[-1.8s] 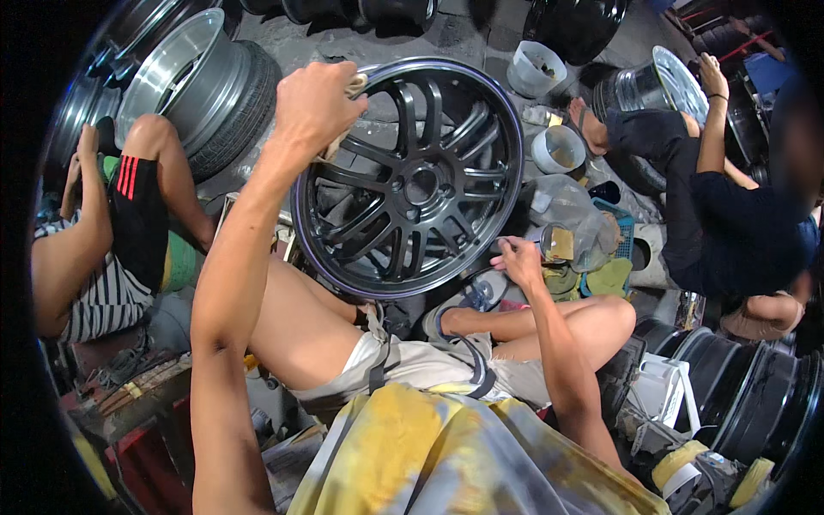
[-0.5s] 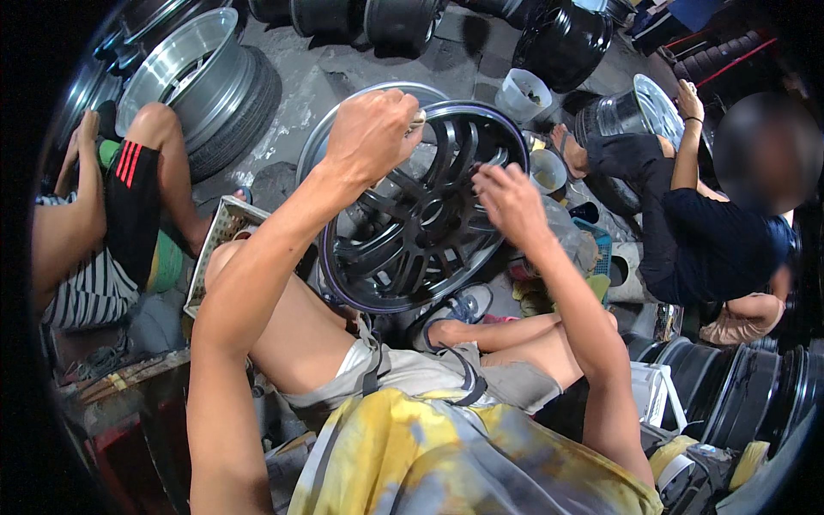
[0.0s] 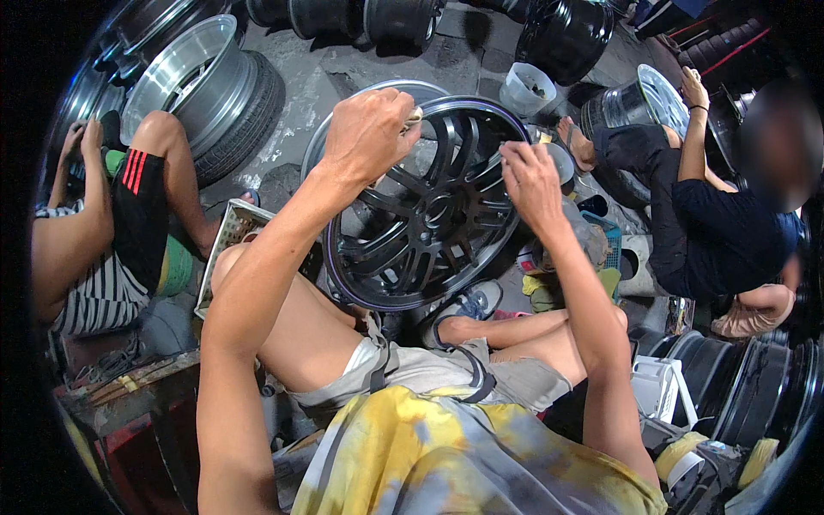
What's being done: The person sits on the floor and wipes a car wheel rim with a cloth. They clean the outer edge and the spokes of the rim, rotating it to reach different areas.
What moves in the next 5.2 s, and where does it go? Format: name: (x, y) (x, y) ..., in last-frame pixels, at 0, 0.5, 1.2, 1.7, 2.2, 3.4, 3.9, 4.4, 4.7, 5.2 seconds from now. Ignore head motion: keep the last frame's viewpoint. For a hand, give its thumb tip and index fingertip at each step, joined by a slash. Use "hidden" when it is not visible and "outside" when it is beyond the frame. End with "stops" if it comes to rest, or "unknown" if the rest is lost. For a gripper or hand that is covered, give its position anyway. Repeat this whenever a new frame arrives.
black multi-spoke wheel rim: (426, 198) (423, 199) (421, 201) (419, 198) (422, 200) (442, 205) (438, 197) (446, 189) (459, 189) (452, 193)
beige cloth: (409, 122) (407, 118) (419, 113) (414, 110) (409, 114) (384, 150) (431, 114) (449, 110) (461, 111) (430, 118)
small pink sanding pad: (505, 152) (472, 179) (474, 121) (460, 163) (455, 174) (465, 186) (462, 165) (494, 126) (511, 122) (476, 175)
left hand: (416, 123)/(399, 114) (414, 121)/(397, 112) (420, 117)/(405, 107) (421, 114)/(401, 105) (421, 118)/(398, 110) (437, 126)/(408, 123) (441, 117)/(429, 105) (465, 107)/(456, 90) (468, 111)/(465, 96) (460, 111)/(438, 109)
right hand: (504, 173)/(501, 157) (473, 186)/(470, 173) (483, 166)/(469, 141) (479, 177)/(464, 160) (457, 192)/(455, 174) (474, 178)/(453, 178) (473, 193)/(463, 170) (496, 167)/(493, 143) (510, 153)/(508, 136) (478, 184)/(473, 167)

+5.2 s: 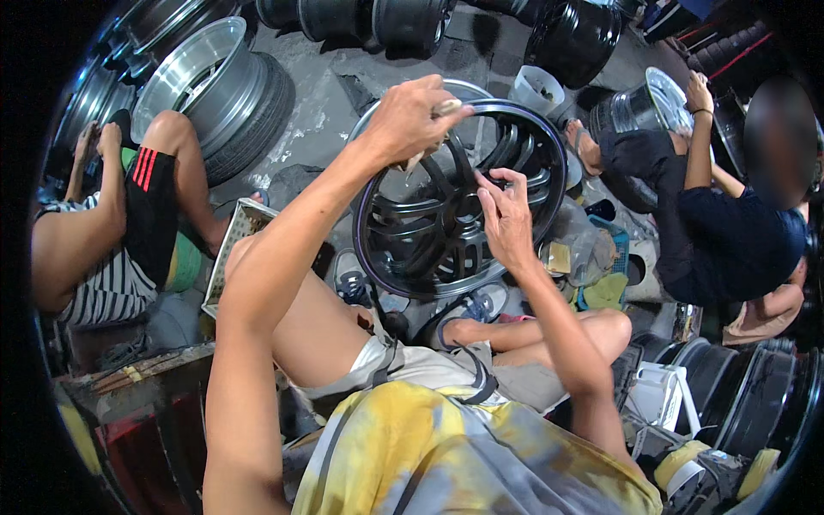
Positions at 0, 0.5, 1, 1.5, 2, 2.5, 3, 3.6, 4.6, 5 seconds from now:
beige cloth: (435, 121) (384, 141) (413, 134) (361, 245) (437, 104) (455, 118) (471, 112) (485, 116) (438, 111) (437, 113)
small pink sanding pad: (482, 178) (441, 167) (515, 232) (488, 257) (465, 267) (463, 244) (495, 238) (482, 243) (442, 223) (444, 230)
left hand: (465, 114)/(444, 112) (416, 114)/(396, 126) (444, 120)/(426, 116) (381, 211)/(366, 200) (441, 109)/(425, 97) (455, 118)/(445, 106) (466, 110)/(452, 106) (478, 111)/(463, 111) (441, 110)/(424, 107) (446, 116)/(428, 104)
right hand: (483, 186)/(478, 170) (444, 173)/(435, 160) (517, 245)/(507, 239) (488, 253)/(483, 254) (469, 272)/(461, 266) (463, 255)/(463, 250) (494, 251)/(493, 235) (489, 259)/(481, 243) (441, 245)/(441, 230) (442, 237)/(443, 225)

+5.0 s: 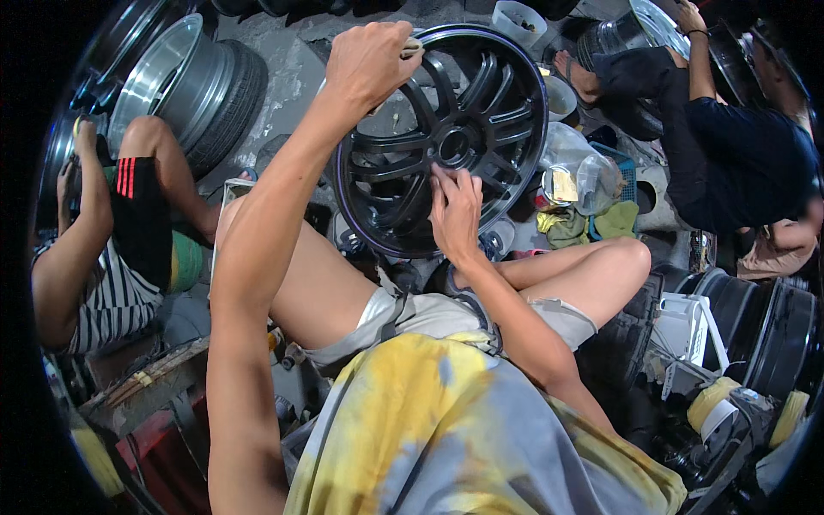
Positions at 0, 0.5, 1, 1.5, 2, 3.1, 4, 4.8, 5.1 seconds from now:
black multi-spoke wheel rim: (439, 139) (439, 139) (441, 140) (443, 140) (442, 143) (444, 146) (442, 147) (450, 128) (422, 135)
beige cloth: (409, 49) (406, 47) (406, 49) (409, 51) (403, 61) (433, 64) (424, 63) (378, 203) (346, 133)
small pink sanding pad: (438, 169) (437, 158) (449, 131) (448, 128) (525, 140) (480, 108) (517, 78) (496, 192) (467, 200)
left hand: (419, 50)/(398, 42) (417, 48)/(396, 41) (418, 50)/(397, 43) (418, 52)/(400, 45) (408, 61)/(395, 52) (441, 64)/(422, 53) (422, 71)/(407, 59) (389, 165)/(365, 146) (360, 96)/(338, 90)
right hand: (437, 176)/(435, 164) (434, 171)/(434, 159) (446, 147)/(446, 132) (445, 139)/(445, 129) (524, 152)/(519, 143) (487, 127)/(481, 112) (519, 109)/(512, 90) (494, 188)/(491, 186) (466, 196)/(455, 200)

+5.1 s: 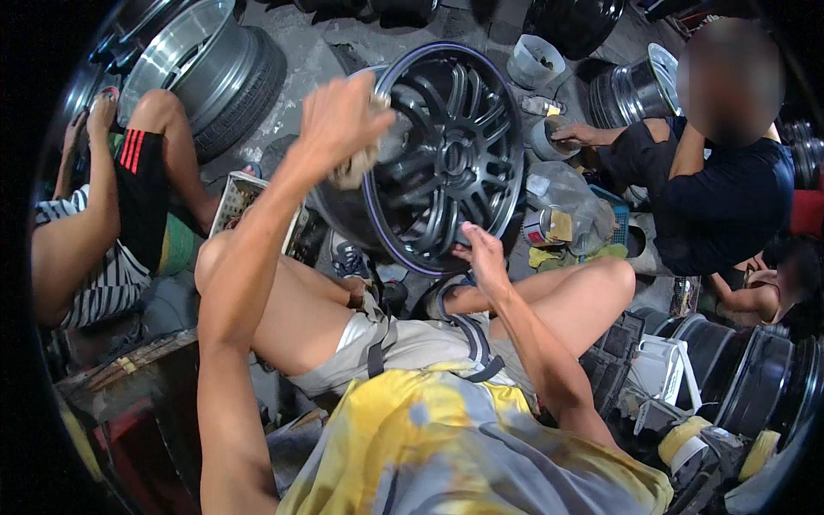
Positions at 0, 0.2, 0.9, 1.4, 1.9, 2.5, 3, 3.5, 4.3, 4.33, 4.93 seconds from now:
black multi-spoke wheel rim: (431, 158) (421, 174) (439, 180) stops
beige cloth: (362, 148) (380, 91) (435, 98) (437, 99) (437, 102) (441, 105) (440, 103) (430, 104) stops
small pink sanding pad: (466, 228) (448, 237) (513, 112) (516, 119) (521, 107) (494, 121) (497, 111) (484, 117) (465, 107) (468, 128) (466, 142)
left hand: (381, 114)/(361, 103) (378, 90)/(365, 81) (419, 91)/(414, 89) (422, 96)/(418, 91) (424, 98)/(419, 94) (423, 99)/(420, 98) (425, 100)/(418, 96) (423, 107)/(413, 92) stops
right hand: (467, 224)/(454, 227) (453, 229)/(438, 230) (513, 128)/(512, 111) (515, 138)/(511, 119) (521, 104)/(514, 116) (506, 131)/(498, 112) (506, 130)/(496, 114) (479, 115)/(475, 114) (485, 137)/(460, 116) (485, 144)/(460, 124) (472, 153)/(468, 139)

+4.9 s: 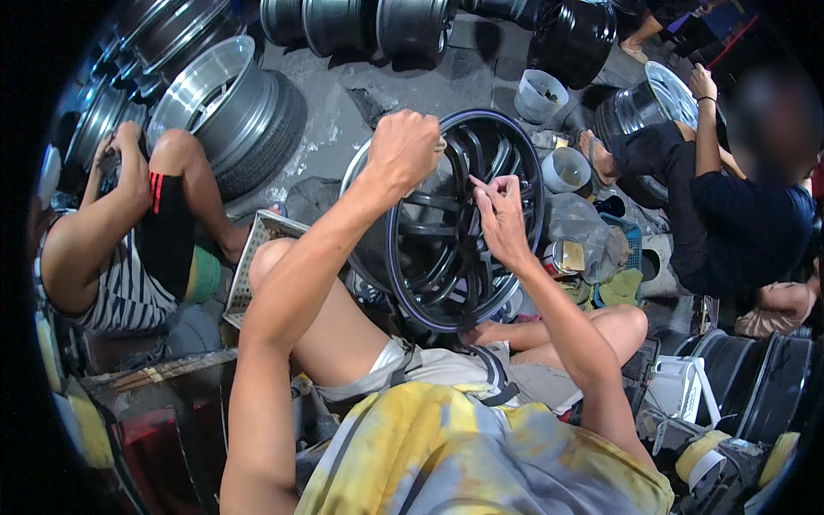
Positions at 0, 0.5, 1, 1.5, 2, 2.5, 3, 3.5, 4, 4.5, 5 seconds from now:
black multi-spoke wheel rim: (453, 219) (459, 221) (457, 212) (479, 206) (485, 215) (487, 217) stops
beige cloth: (439, 145) (465, 141) (386, 246) (470, 121) (490, 139) (490, 143) (494, 145) (492, 144) stops
small pink sanding pad: (475, 182) (527, 223) (503, 277) (516, 242) (568, 193) (539, 219) (571, 181) (536, 202) (555, 188) (552, 187) (547, 156)
left hand: (434, 145)/(422, 136) (463, 141)/(448, 132) (410, 219)/(389, 197) (473, 121)/(462, 110) (487, 139)/(477, 129) (490, 143)/(481, 131) (492, 150)/(484, 134) (492, 151)/(483, 135) (490, 150)/(481, 134) stops
right hand: (481, 192)/(477, 178) (523, 222)/(519, 232) (504, 271)/(495, 280) (517, 248)/(510, 251) (566, 202)/(569, 192) (549, 225)/(548, 211) (564, 199)/(562, 182) (541, 218)/(538, 199) (549, 210)/(549, 192) (553, 205)/(554, 188) (546, 159)/(544, 173)

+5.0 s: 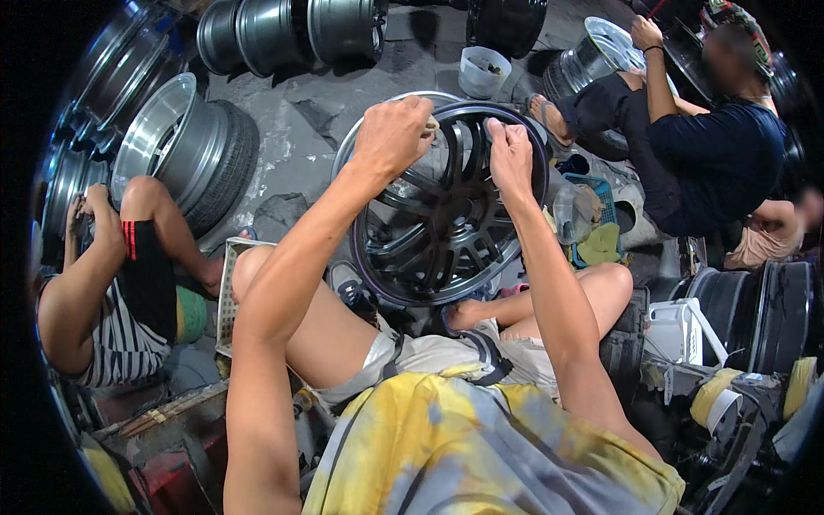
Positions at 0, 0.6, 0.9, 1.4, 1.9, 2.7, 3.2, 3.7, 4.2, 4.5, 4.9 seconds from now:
beige cloth: (429, 126) (432, 122) (433, 120) (425, 117) (402, 139) (406, 123) (418, 115) (406, 144) (400, 162) (410, 165) (399, 175)
small pink sanding pad: (493, 126) (474, 138) (476, 163) (472, 176) (462, 191) (431, 180) (464, 154) (450, 126) (457, 125) (465, 118) (471, 183)
left hand: (429, 129)/(418, 117) (431, 125)/(421, 113) (434, 124)/(424, 112) (452, 114)/(418, 119) (427, 101)/(402, 125) (438, 115)/(405, 120) (415, 118)/(406, 105) (409, 129)/(398, 118) (412, 125)/(403, 115) (422, 130)/(412, 121) (430, 133)/(409, 128)
right hand: (492, 129)/(494, 144) (488, 158)/(473, 134) (488, 178)/(475, 158) (475, 173)/(465, 189) (467, 205)/(459, 191) (433, 196)/(429, 180) (478, 173)/(459, 149) (468, 152)/(453, 126) (463, 151)/(457, 125) (463, 143)/(464, 120) (473, 201)/(469, 182)

